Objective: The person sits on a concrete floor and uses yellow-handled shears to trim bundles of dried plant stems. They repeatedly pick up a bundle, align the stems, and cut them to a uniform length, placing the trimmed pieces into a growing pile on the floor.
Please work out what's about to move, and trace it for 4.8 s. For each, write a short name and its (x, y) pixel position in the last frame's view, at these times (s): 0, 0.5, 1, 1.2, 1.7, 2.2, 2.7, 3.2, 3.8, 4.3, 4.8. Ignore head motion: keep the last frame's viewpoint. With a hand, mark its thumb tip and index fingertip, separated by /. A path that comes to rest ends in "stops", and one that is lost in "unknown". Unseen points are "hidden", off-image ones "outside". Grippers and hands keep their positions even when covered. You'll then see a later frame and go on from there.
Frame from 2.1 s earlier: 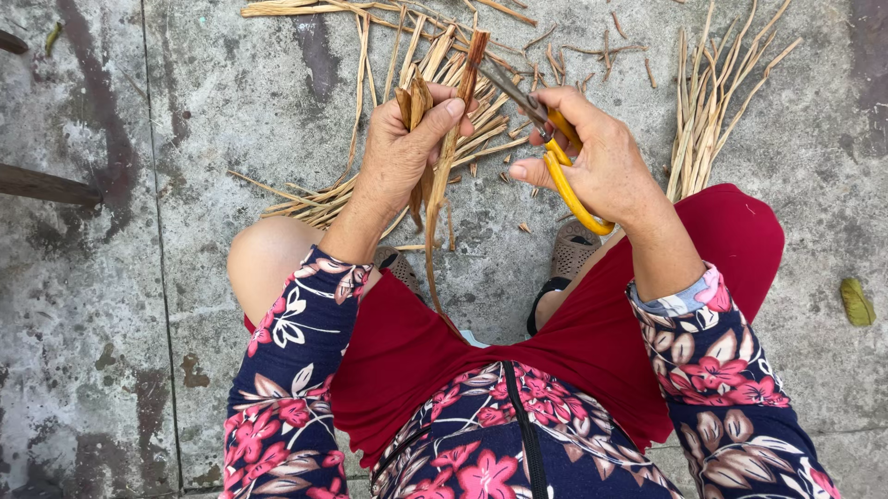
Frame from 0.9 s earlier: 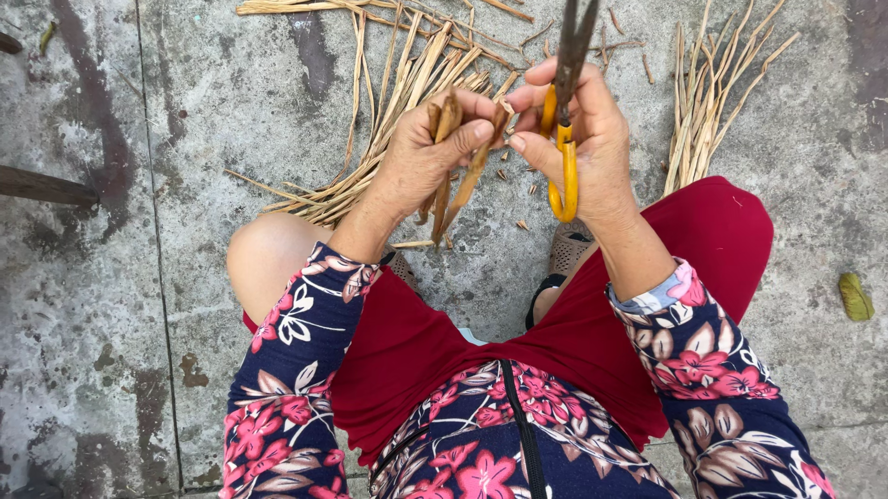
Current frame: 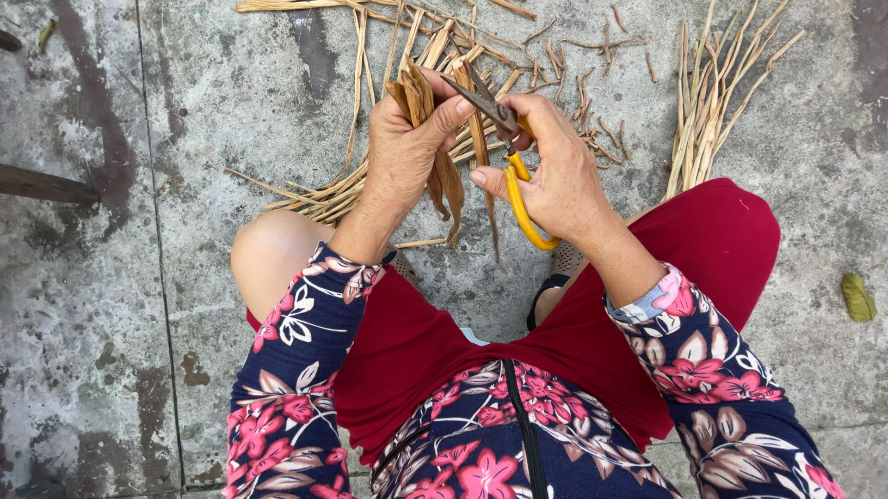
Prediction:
yellow-handled shears: (512, 147) (507, 146) (503, 128) (478, 142) (616, 51) (744, 174) (693, 219) (808, 112) (590, 137) (612, 80) (581, 55)
bundle of dried stems: (433, 146) (431, 147) (418, 136) (449, 178) (564, 87) (729, 181) (691, 186) hidden hidden hidden hidden
bundle of dried stems: hidden hidden hidden hidden hidden hidden hidden hidden hidden (416, 84) (505, 103)
left hand: (466, 102)/(458, 97) (461, 100)/(452, 99) (439, 86)/(424, 75) (509, 171)/(478, 155) (553, 241)/(588, 193) (459, 188)/(470, 158) (428, 176)/(432, 152) (409, 155)/(408, 145) (445, 176)/(427, 160) (427, 99)/(423, 90) (496, 135)/(500, 132)
right hand: (469, 181)/(503, 106) (464, 174)/(496, 123) (482, 128)/(483, 143) (470, 154)/(450, 150) (585, 63)/(593, 30) (730, 160)/(751, 128) (685, 204)/(712, 190) (753, 143)/(766, 96) (605, 183)/(612, 125) (587, 111)/(596, 78) (551, 60)/(561, 25)

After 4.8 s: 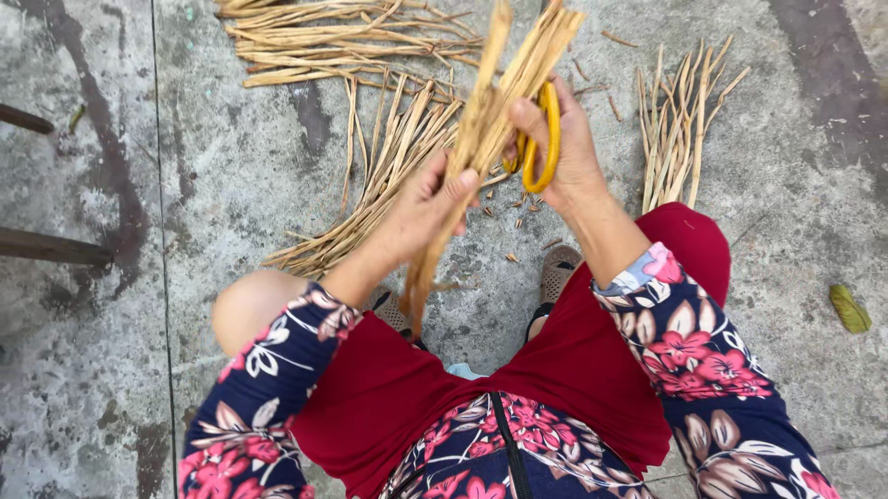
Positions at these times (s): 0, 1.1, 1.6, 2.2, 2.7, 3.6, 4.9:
yellow-handled shears: (541, 100) (522, 107) (522, 111) (535, 108) (521, 132) (484, 170) (538, 134)
bundle of dried stems: (479, 146) (476, 176) (455, 185) (461, 191) (452, 188) (438, 184) (463, 194)
left hand: (473, 174)/(478, 172) (450, 156)/(467, 131) (469, 165)/(469, 146) (477, 181)/(484, 164) (471, 166)/(474, 155) (449, 152)/(456, 145) (483, 177)/(495, 169)
right hand: (514, 106)/(521, 77) (487, 129)/(500, 91) (490, 146)/(502, 91) (497, 134)/(515, 83) (477, 164)/(505, 94) (446, 204)/(479, 137) (492, 150)/(518, 108)

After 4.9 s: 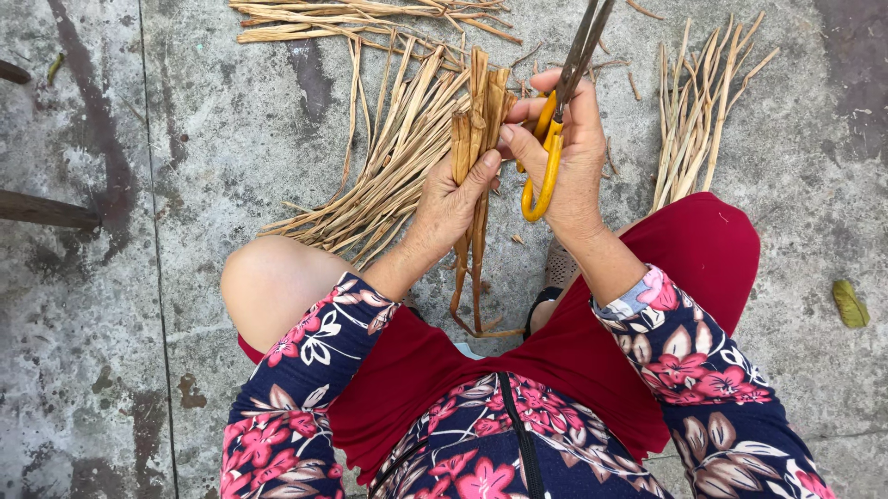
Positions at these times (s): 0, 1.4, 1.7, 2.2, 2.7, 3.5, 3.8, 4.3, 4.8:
yellow-handled shears: (558, 114) (543, 139) (553, 124) (528, 144) (499, 159) (541, 127) (547, 115) (543, 112) (505, 150)
bundle of dried stems: (473, 173) (453, 178) (421, 165) (441, 170) (438, 171) (461, 179) (466, 181) (448, 175) (437, 174)
left hand: (495, 156)/(507, 148) (474, 149)/(481, 142) (436, 117)/(434, 106) (470, 139)/(468, 125) (459, 132)/(458, 124) (476, 146)/(496, 127) (487, 162)/(503, 148) (467, 144)/(471, 137) (454, 133)/(449, 125)
right hand: (507, 128)/(538, 83) (496, 157)/(518, 107) (512, 136)/(534, 90) (480, 168)/(511, 107) (460, 183)/(487, 137) (493, 142)/(515, 102) (495, 129)/(521, 90) (499, 139)/(515, 98) (465, 180)/(494, 116)

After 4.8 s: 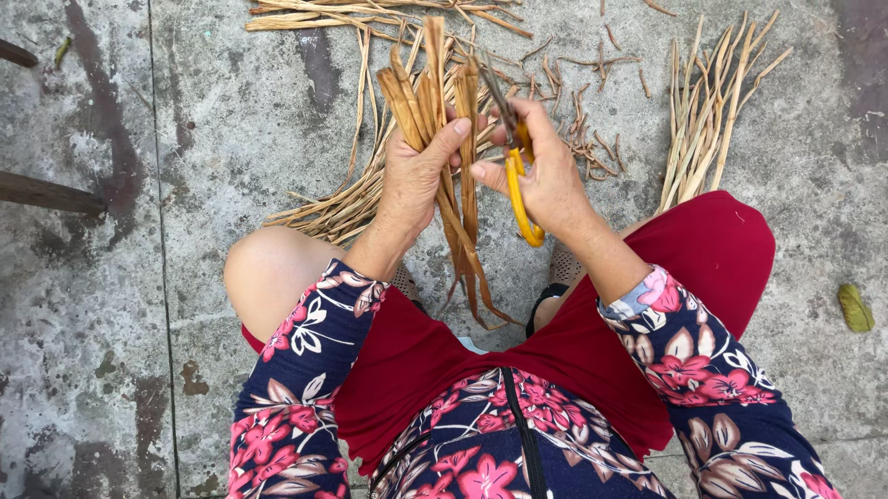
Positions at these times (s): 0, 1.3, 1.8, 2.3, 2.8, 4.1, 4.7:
yellow-handled shears: (513, 144) (565, 111) (581, 98) (582, 101) (544, 122) (549, 128) (552, 110)
bundle of dried stems: (444, 166) (470, 182) (480, 186) (437, 177) (453, 174) (463, 176) (474, 182)
left hand: (462, 126)/(457, 117) (486, 143)/(494, 126) (494, 159)/(520, 151) (456, 120)/(451, 111) (481, 137)/(467, 118) (481, 131)/(475, 109) (515, 160)/(495, 103)
right hand: (472, 173)/(503, 109) (510, 123)/(540, 81) (530, 118)/(548, 73) (527, 128)/(544, 79) (492, 141)/(519, 90) (496, 142)/(523, 103) (509, 137)/(524, 93)

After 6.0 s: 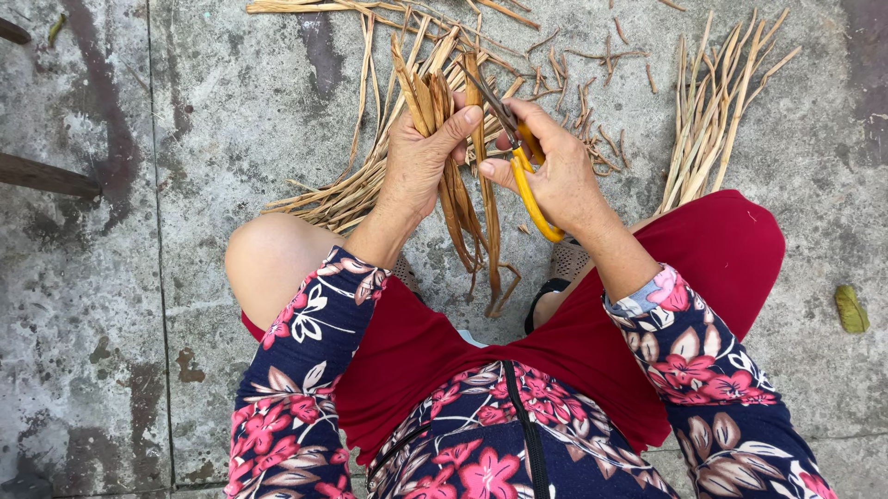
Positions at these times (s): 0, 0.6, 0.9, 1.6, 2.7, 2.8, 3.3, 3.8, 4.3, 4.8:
yellow-handled shears: (516, 144) (515, 143) (544, 118) (541, 119) (516, 148) (515, 147) (514, 141) (500, 138) (564, 81) hidden
bundle of dried stems: (450, 159) (453, 158) (456, 161) (476, 177) (452, 165) (452, 165) (453, 164) (438, 141) (517, 122) hidden
left hand: (472, 115)/(467, 104) (472, 114)/(467, 106) (478, 120)/(480, 117) (508, 156)/(483, 98) (475, 110)/(469, 98) (478, 111)/(472, 99) (477, 111)/(472, 99) (467, 106)/(456, 79) (561, 226)/(560, 196) (462, 177)/(465, 121)
right hand: (481, 171)/(506, 103) (481, 165)/(497, 143) (507, 128)/(520, 108) (497, 131)/(521, 89) (473, 175)/(505, 109) (472, 173)/(506, 107) (479, 155)/(494, 133) (503, 137)/(484, 149) (533, 113)/(531, 77) unknown

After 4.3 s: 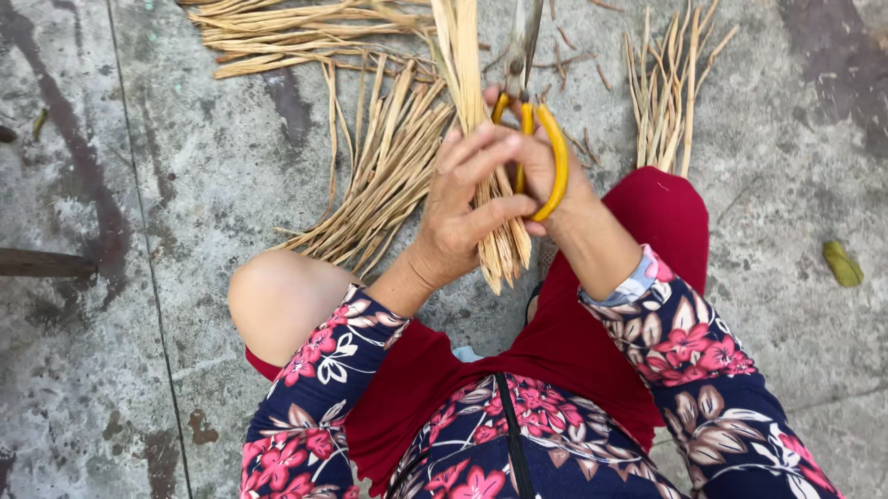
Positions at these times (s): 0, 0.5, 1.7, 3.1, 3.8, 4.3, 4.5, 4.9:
yellow-handled shears: (516, 94) hidden (612, 132) (506, 60) (492, 89) (500, 91) (504, 90) (508, 100)
bundle of dried stems: hidden hidden hidden (465, 143) (444, 153) (441, 168) (442, 169) (420, 156)
left hand: (538, 229)/(530, 201) (439, 199)/(431, 146) (425, 201)/(418, 190) (474, 168)/(488, 168) (456, 141)/(464, 134) (470, 155)/(474, 136) (475, 156)/(472, 140) (440, 128)/(438, 119)

